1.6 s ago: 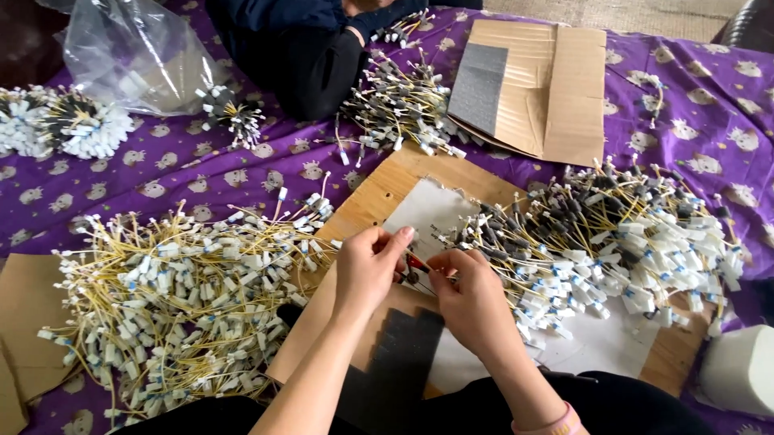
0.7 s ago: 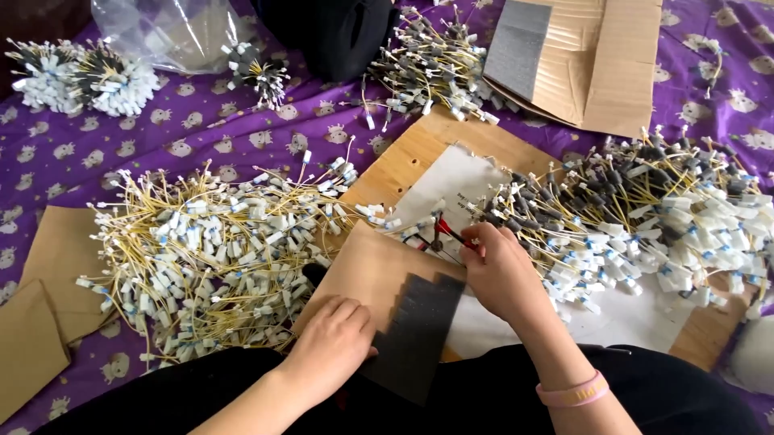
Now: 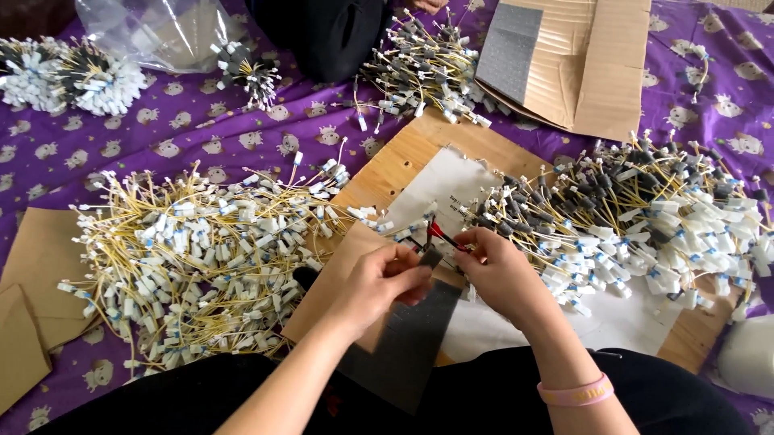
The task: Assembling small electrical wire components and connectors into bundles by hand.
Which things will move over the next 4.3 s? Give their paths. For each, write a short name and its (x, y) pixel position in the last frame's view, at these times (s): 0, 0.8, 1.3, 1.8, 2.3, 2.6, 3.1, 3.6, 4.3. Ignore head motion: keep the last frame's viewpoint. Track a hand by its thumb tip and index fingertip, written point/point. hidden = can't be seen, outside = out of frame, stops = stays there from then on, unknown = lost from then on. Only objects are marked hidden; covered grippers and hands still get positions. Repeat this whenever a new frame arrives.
yellow wire with white connectors: (445, 263) (450, 262) (451, 262) (451, 263) (455, 262) (453, 273) (426, 246) (418, 251) (425, 269)
dark foam strip: (429, 259) (442, 251) (444, 249) (446, 249) (449, 246) (443, 248) (417, 243) (411, 249) (421, 269)
left hand: (434, 272)/(425, 271) (443, 247)/(437, 259) (445, 248)/(439, 260) (450, 245)/(437, 260) (444, 226)/(442, 259) (425, 245)/(438, 285) (402, 218)/(430, 243) (408, 260)/(410, 207) (412, 280)/(426, 235)
right hand: (458, 259)/(456, 244) (460, 261)/(455, 244) (461, 261)/(456, 244) (461, 262)/(456, 245) (468, 258)/(467, 251) (467, 250)/(465, 242) (444, 265)/(435, 258) (433, 266)/(429, 261) (439, 274)/(432, 283)

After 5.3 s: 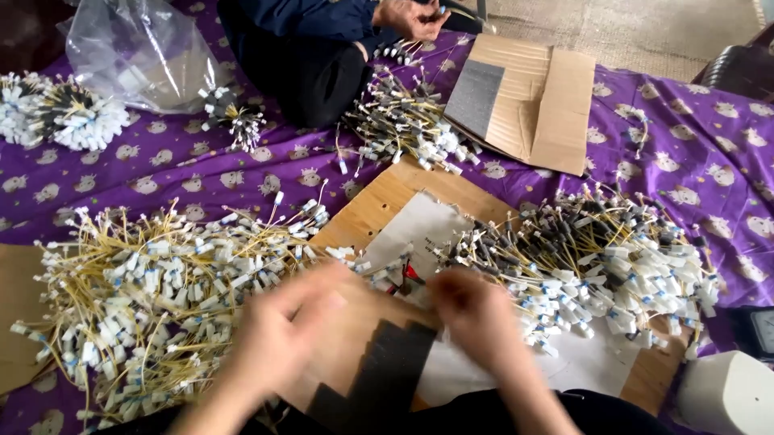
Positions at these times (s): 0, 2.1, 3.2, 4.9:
left hand: (334, 307)/(342, 269) (374, 313)/(397, 301) (368, 326)/(365, 333) unknown
right hand: (441, 294)/(432, 282) (411, 296)/(393, 295) (518, 237)/(506, 227) outside

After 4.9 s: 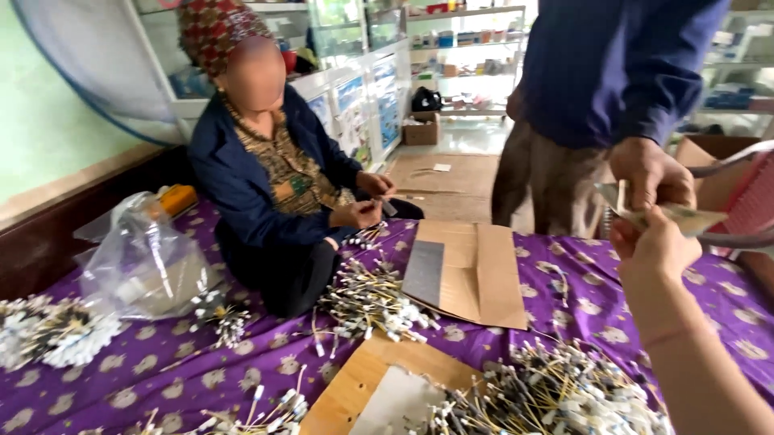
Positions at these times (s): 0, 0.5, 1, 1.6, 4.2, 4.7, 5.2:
folded banknotes: (659, 215) (478, 237) outside hidden hidden outside outside
right hand: (659, 211)/(685, 228) (473, 245)/(481, 244) outside outside/(503, 431) outside outside outside

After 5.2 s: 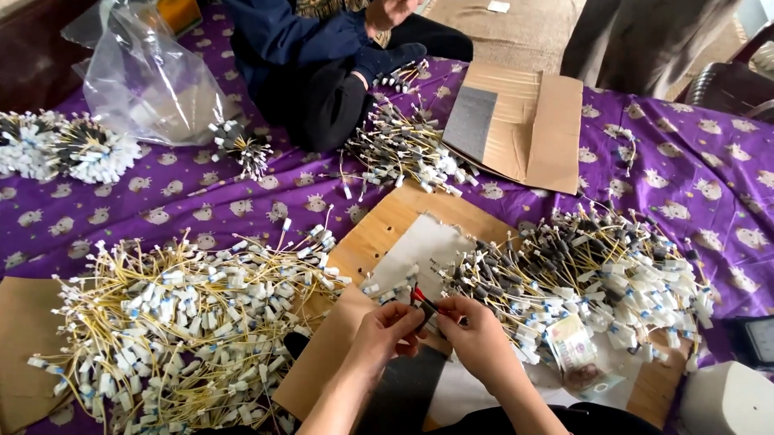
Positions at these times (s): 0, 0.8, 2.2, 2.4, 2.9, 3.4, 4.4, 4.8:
yellow wire with white connectors: (429, 332) (432, 338) (416, 333) (413, 340) (441, 366) hidden hidden hidden
dark foam strip: (426, 314) (423, 316) (409, 328) (415, 339) hidden hidden hidden hidden
yellow wire with white connectors: hidden hidden hidden hidden hidden hidden (431, 305) (420, 318)
left hand: (419, 315)/(421, 321) (401, 306)/(426, 346) (398, 318)/(409, 289) (416, 364)/(416, 305) (411, 367)/(421, 352) (236, 355)/(257, 350) (423, 285)/(423, 283) (391, 327)/(391, 333)
right hand: (442, 322)/(436, 312) (444, 318)/(440, 314) (427, 341)/(423, 345) (430, 340)/(424, 344) (429, 350)/(419, 352) (483, 285)/(487, 260) (446, 308)/(439, 304) (451, 326)/(441, 318)

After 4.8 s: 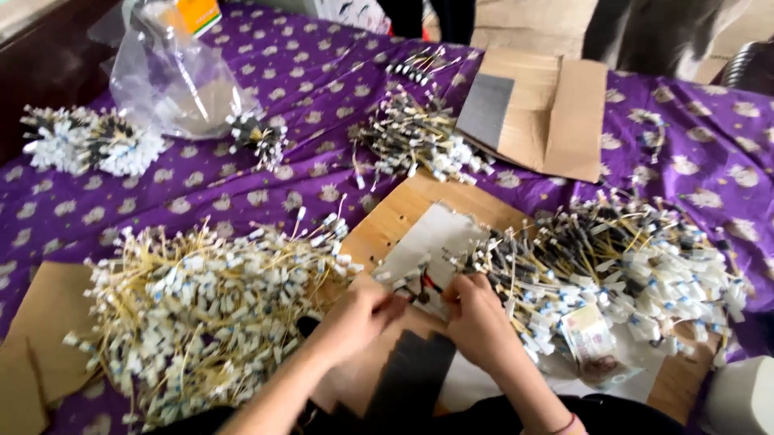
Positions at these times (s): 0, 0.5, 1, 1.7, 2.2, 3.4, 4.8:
yellow wire with white connectors: (428, 303) (433, 298) (432, 301) (438, 306) (440, 307) (417, 301) (429, 329)
dark foam strip: hidden hidden hidden (432, 293) (435, 292) (411, 301) (418, 328)
brown backing sheet with dark foam strips: (385, 362) (365, 355) (358, 343) stops
left hand: (399, 311)/(399, 317) (343, 424)/(343, 405) (348, 429)/(321, 410) (425, 299)/(425, 305) (427, 293)/(426, 298) (404, 306)/(407, 287) (418, 339)/(429, 315)
right hand: (459, 312)/(449, 304) (445, 300)/(449, 280) (444, 299)/(444, 290) (450, 301)/(446, 295) (448, 301)/(446, 295) (430, 303)/(424, 298) (434, 325)/(429, 335)

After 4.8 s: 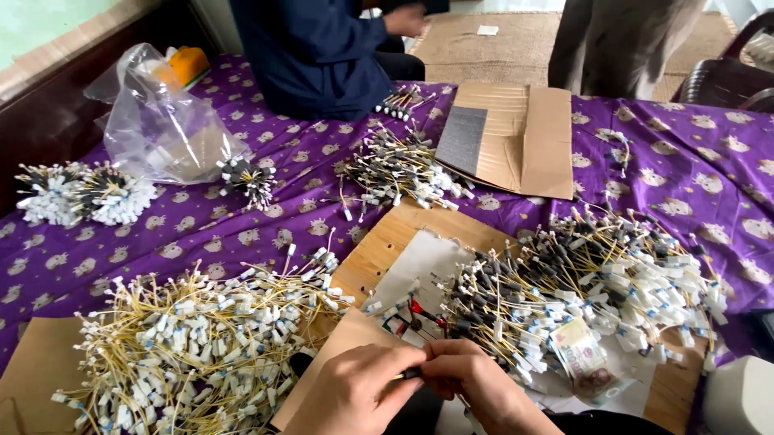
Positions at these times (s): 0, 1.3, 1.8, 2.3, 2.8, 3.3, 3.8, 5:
brown backing sheet with dark foam strips: (351, 375) (351, 375) (351, 375) (351, 375) (351, 375) (351, 375) (355, 398) (349, 398)
left hand: (412, 385)/(421, 359) (337, 257)/(354, 240) (284, 251)/(290, 239) (251, 311)/(265, 298) (292, 399)/(299, 395) outside (389, 400)/(382, 381) (411, 337)/(407, 340)
right hand: (429, 366)/(424, 377) (718, 257)/(697, 242) unknown

